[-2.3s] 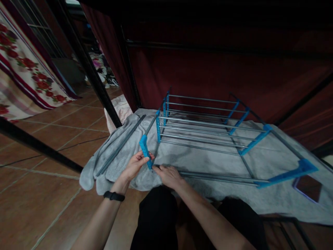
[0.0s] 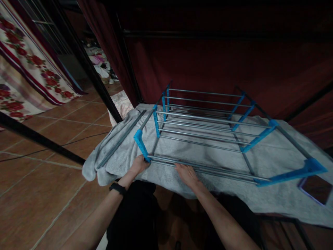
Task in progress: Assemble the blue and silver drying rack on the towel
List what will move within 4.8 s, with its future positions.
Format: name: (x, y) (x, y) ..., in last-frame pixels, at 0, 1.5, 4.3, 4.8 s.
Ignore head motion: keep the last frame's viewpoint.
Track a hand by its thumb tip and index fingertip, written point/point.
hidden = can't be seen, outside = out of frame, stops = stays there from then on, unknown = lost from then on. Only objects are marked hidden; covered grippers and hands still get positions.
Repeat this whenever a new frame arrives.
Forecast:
blue and silver drying rack: (204, 133) (194, 128) (197, 128) (198, 126)
left hand: (149, 165)/(150, 161) (154, 161)/(151, 158) (186, 149)/(184, 147) (208, 146)/(212, 144)
right hand: (177, 169)/(175, 166) (174, 168)/(176, 166) (268, 163)/(265, 163) unknown

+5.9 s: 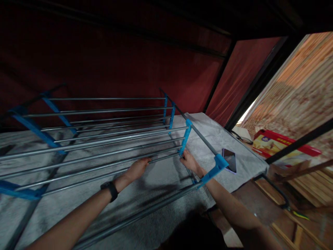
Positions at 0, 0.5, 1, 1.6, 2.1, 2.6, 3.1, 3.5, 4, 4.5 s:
left hand: (147, 164)/(152, 162) (138, 170)/(143, 166) (120, 176)/(124, 175) (114, 183)/(115, 177) unknown
right hand: (183, 160)/(183, 157) (185, 161)/(185, 159) (174, 203)/(171, 203) (132, 173)/(130, 173) (132, 173)/(129, 175) (134, 172)/(129, 172) (133, 172)/(129, 173) (135, 173)/(131, 174) (136, 173)/(129, 173) (135, 171)/(128, 172)

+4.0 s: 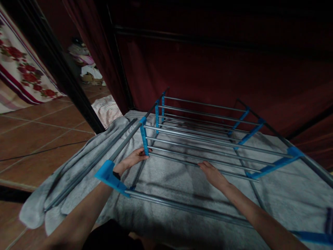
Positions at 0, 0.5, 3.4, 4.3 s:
blue and silver drying rack: (197, 146) (196, 146) (204, 143) (203, 144)
left hand: (150, 158)/(151, 153) (150, 157)/(150, 153) (259, 180)/(258, 176) (249, 178)/(246, 175)

